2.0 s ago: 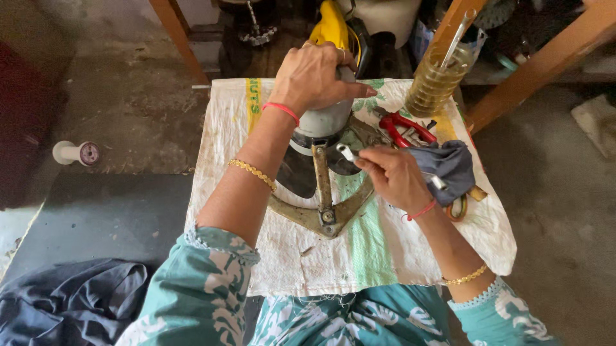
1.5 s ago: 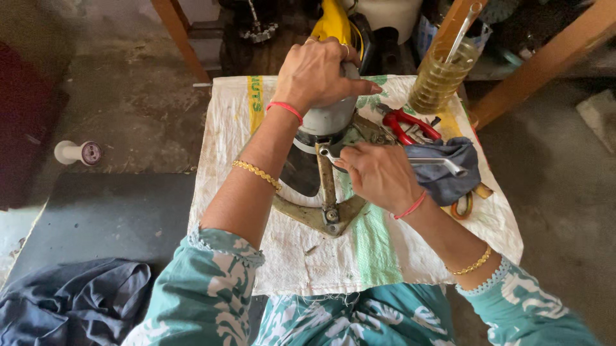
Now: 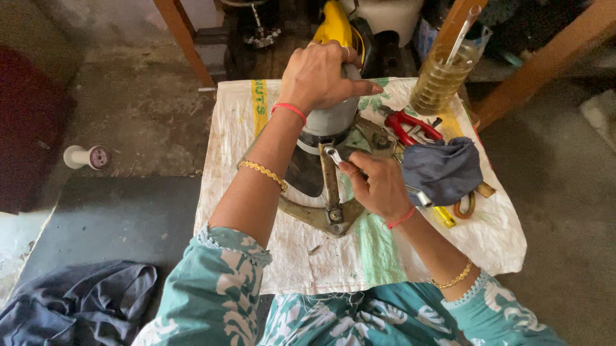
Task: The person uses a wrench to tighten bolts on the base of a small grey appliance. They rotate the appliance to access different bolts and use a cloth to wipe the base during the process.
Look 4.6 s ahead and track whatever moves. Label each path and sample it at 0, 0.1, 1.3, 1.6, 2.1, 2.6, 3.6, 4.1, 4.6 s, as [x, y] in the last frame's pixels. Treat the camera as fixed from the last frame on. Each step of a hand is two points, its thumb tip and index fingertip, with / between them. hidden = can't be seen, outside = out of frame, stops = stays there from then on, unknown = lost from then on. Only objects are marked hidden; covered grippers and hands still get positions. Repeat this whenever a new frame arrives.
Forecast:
silver offset ring wrench: [378, 176] [379, 176] [413, 178] [412, 179] [412, 180] [412, 181] [403, 164] [397, 152] [401, 141]
right hand: [344, 165]/[360, 174] [345, 165]/[361, 174] [376, 164]/[386, 160] [376, 164]/[386, 159] [376, 163]/[386, 160] [376, 161]/[386, 162] [370, 156]/[377, 154] [348, 163]/[355, 161] [348, 164]/[350, 161]

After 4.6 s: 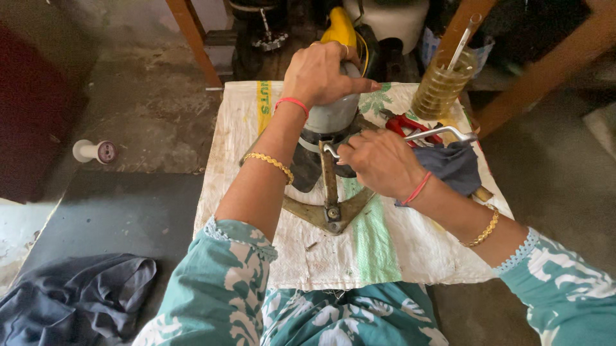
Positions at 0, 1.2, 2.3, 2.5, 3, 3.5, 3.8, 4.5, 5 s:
silver offset ring wrench: [402, 140] [360, 178] [400, 150] [397, 152] [398, 148] [362, 179] [355, 196] [398, 151] [348, 189]
right hand: [349, 161]/[351, 158] [338, 164]/[342, 172] [348, 163]/[350, 162] [347, 165]/[349, 162] [349, 162]/[348, 159] [333, 163]/[345, 173] [326, 187]/[340, 193] [342, 158]/[353, 160] [333, 166]/[337, 178]

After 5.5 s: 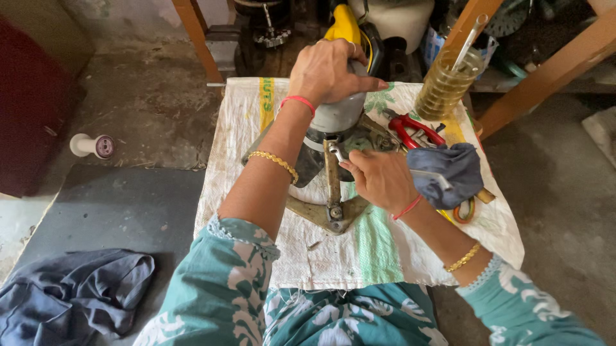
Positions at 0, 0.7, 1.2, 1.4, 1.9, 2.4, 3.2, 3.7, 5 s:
silver offset ring wrench: [390, 167] [363, 182] [376, 188] [394, 164] [407, 140] [405, 148] [355, 193] [399, 154] [354, 187]
right hand: [343, 166]/[363, 169] [334, 161]/[344, 174] [338, 176]/[356, 188] [345, 162]/[366, 166] [345, 154]/[361, 157] [342, 157]/[360, 159] [330, 178]/[339, 192] [340, 159]/[359, 160] [336, 163]/[339, 180]

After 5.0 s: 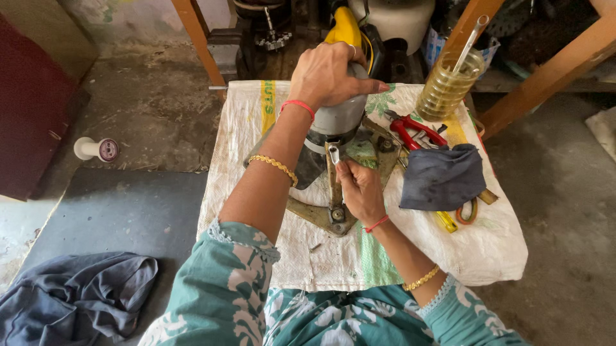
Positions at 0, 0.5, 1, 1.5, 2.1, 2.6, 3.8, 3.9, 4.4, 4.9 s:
silver offset ring wrench: [356, 187] [356, 189] [363, 184] [379, 184] [404, 154] [367, 186] [406, 158] [407, 159] [358, 184] [363, 182]
right hand: [338, 164]/[341, 181] [338, 165]/[341, 174] [345, 170]/[348, 170] [354, 177]/[354, 181] [357, 160]/[361, 154] [343, 177]/[350, 184] [356, 163]/[354, 153] [356, 163]/[354, 152] [341, 166]/[348, 177] [343, 167]/[349, 173]

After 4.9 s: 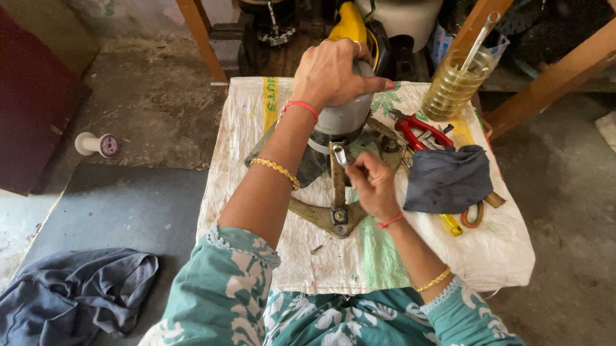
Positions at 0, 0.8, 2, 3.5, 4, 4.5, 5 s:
silver offset ring wrench: [366, 183] [412, 154] [365, 187] [352, 195] [394, 169] [408, 161] [392, 175]
right hand: [346, 167]/[352, 173] [361, 162]/[359, 155] [343, 172]/[354, 183] [335, 176]/[345, 189] [355, 162]/[361, 164] [356, 159]/[368, 160] [350, 164]/[357, 162]

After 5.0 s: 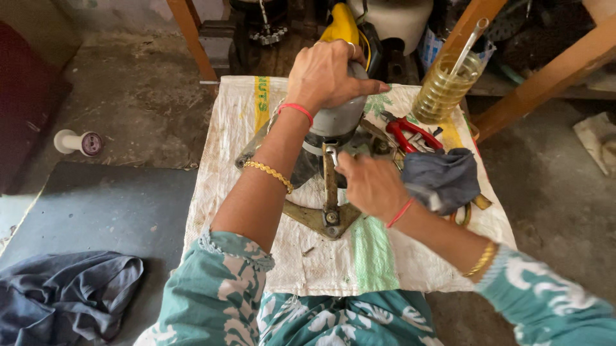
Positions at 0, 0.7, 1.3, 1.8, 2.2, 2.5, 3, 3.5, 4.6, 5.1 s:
silver offset ring wrench: [383, 177] [366, 176] [386, 196] [412, 206] [415, 201] [415, 201] [415, 201] [415, 201] [407, 204] [410, 186]
left hand: [385, 90]/[356, 64] [384, 103]/[355, 65] [370, 111]/[354, 59] [352, 125]/[356, 56] [339, 126]/[346, 48] [251, 83]/[267, 102] [264, 108]/[273, 137] [274, 143]/[298, 162] [323, 164]/[306, 158] [314, 158]/[313, 169]
right hand: [341, 166]/[348, 164] [337, 166]/[345, 171] [366, 171]/[370, 183] [371, 179]/[399, 170] [318, 175]/[338, 159] [323, 170]/[340, 163] [335, 175]/[347, 171] [358, 152]/[372, 137] [395, 198]/[409, 184] [402, 180]/[400, 173]

